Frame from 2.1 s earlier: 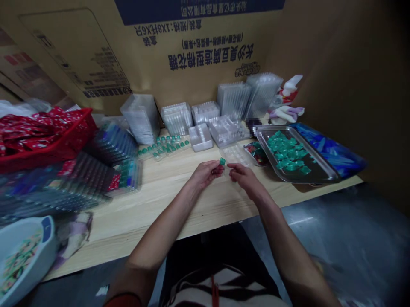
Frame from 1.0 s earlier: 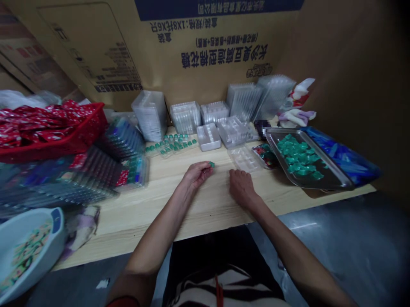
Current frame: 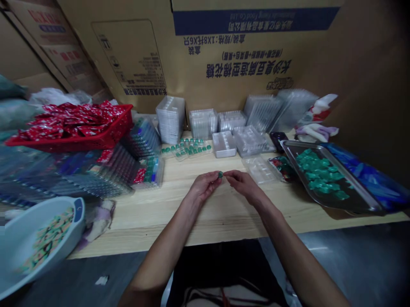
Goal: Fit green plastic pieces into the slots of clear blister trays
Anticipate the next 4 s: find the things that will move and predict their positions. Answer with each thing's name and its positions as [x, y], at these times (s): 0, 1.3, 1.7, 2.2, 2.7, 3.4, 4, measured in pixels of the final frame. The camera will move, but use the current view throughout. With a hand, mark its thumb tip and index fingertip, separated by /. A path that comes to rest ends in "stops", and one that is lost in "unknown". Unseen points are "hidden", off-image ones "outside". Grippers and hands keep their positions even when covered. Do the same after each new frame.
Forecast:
small green plastic piece: [220, 175] hidden [248, 167] hidden hidden hidden [220, 190]
left hand: [219, 176]/[219, 173] [240, 175]/[245, 174] [247, 155]/[257, 155] [274, 139]/[282, 142] [294, 146]/[294, 148] [278, 159]/[277, 161] [284, 158]/[285, 153]
right hand: [225, 177]/[223, 176] [249, 180]/[244, 182] [267, 166]/[254, 161] [277, 152]/[276, 148] [287, 158]/[283, 151] [294, 170]/[294, 164] [290, 156]/[287, 151]

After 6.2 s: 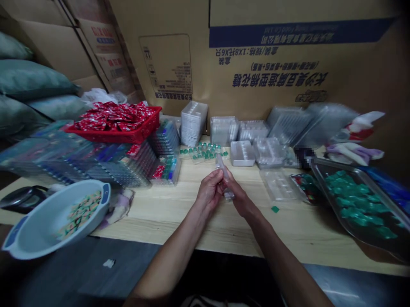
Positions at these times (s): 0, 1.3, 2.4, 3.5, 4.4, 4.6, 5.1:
clear blister tray: [224, 177] [206, 187] [217, 187] [244, 191] [219, 195] [218, 196] [221, 192]
left hand: [225, 171]/[225, 171] [205, 181]/[204, 185] [218, 186]/[217, 184] [219, 202]/[223, 200] [226, 193]/[223, 191] [224, 193]/[222, 192] [218, 190]/[217, 193]
right hand: [225, 178]/[220, 164] [214, 188]/[210, 178] [218, 193]/[217, 175] [257, 189]/[240, 180] [226, 199]/[215, 187] [224, 198]/[213, 186] [228, 193]/[220, 180]

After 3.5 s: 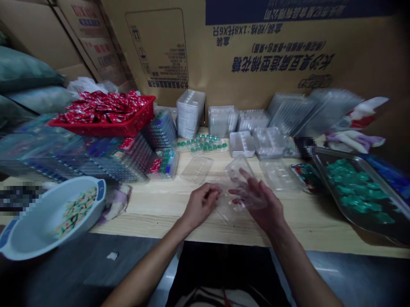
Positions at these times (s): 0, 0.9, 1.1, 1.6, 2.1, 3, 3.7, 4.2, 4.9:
clear blister tray: hidden hidden hidden [216, 188] [162, 215] [158, 197] stops
clear blister tray: [245, 182] [219, 188] [218, 188] [221, 185] [236, 182] [207, 195] [203, 192] [209, 179] [206, 168]
left hand: [219, 194]/[223, 193] [226, 186]/[223, 183] [224, 185]/[222, 184] [218, 182]/[217, 186] [144, 214]/[142, 217] [212, 193]/[209, 190] [187, 183]/[188, 183] [190, 181]/[190, 171] [201, 171]/[193, 161]
right hand: [258, 180]/[240, 172] [226, 191]/[214, 179] [224, 191]/[213, 179] [229, 185]/[220, 172] [242, 181]/[239, 169] [214, 199]/[206, 184] [250, 173]/[232, 165] [244, 169]/[241, 165] [246, 163]/[241, 154]

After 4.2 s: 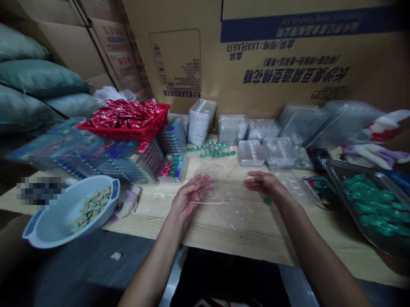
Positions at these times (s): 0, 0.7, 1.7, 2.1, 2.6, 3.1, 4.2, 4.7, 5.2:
small green plastic piece: [267, 201] [267, 201] [267, 201] [267, 201] [267, 201] [267, 201] [249, 197] [247, 197] [245, 197]
clear blister tray: [236, 215] [236, 215] [236, 215] [236, 215] [226, 210] [224, 206] [243, 214] [242, 216] [239, 221]
clear blister tray: [219, 186] [215, 174] [242, 174] [253, 174] [252, 176] stops
left hand: [200, 186]/[199, 177] [210, 177]/[202, 167] [248, 141]/[242, 138] [237, 160]/[236, 161] [219, 192]/[212, 180] [218, 215]/[209, 191] [230, 204]/[233, 190] [231, 207]/[235, 192] [228, 206]/[231, 190]
right hand: [253, 178]/[251, 173] [256, 172]/[251, 163] [295, 197]/[287, 188] [279, 202]/[270, 192] [242, 193]/[244, 190] [297, 203]/[289, 196] [256, 199]/[251, 194] [254, 200]/[249, 194] [251, 200]/[247, 193]

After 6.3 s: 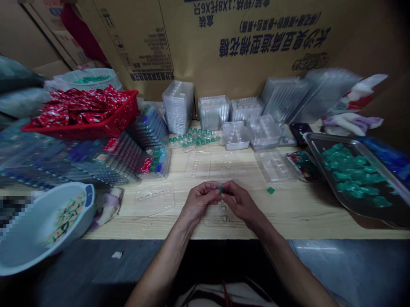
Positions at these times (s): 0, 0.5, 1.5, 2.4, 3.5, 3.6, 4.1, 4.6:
small green plastic piece: [220, 189] [221, 192] [219, 194] hidden [213, 183] [213, 184] [216, 183] [219, 180]
left hand: [221, 191]/[218, 190] [222, 195]/[220, 190] [216, 195]/[215, 191] [212, 187]/[220, 186] [205, 189]/[210, 182] [209, 191]/[215, 185] [213, 192]/[217, 195] [212, 190]/[215, 188]
right hand: [221, 195]/[221, 194] [221, 197]/[224, 197] [224, 199]/[219, 200] [242, 204]/[231, 193] [239, 205]/[231, 198] [233, 211]/[224, 203] [230, 215]/[221, 212] [250, 196]/[239, 187]

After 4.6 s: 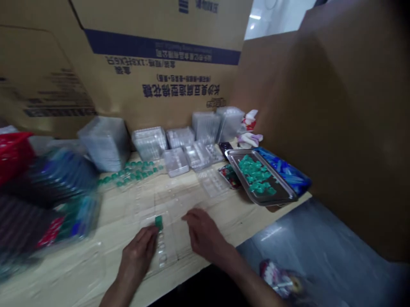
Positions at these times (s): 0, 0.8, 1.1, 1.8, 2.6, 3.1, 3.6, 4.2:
small green plastic piece: hidden hidden [193, 207] [181, 220] [168, 234] hidden hidden hidden
small green plastic piece: hidden hidden hidden hidden [176, 246] [167, 240] [169, 242] [163, 241]
left hand: [157, 235]/[161, 230] [170, 219]/[167, 217] [187, 206]/[191, 201] [154, 240]/[157, 234] [166, 237]/[163, 223] [166, 241]/[166, 232] [171, 246]/[168, 231] [160, 241]/[164, 232]
right hand: [194, 228]/[183, 221] [254, 162]/[256, 163] [197, 208]/[195, 204] [178, 246]/[173, 250] [181, 246]/[171, 243] [180, 245]/[169, 234] [173, 246]/[171, 244] [177, 244]/[171, 238]

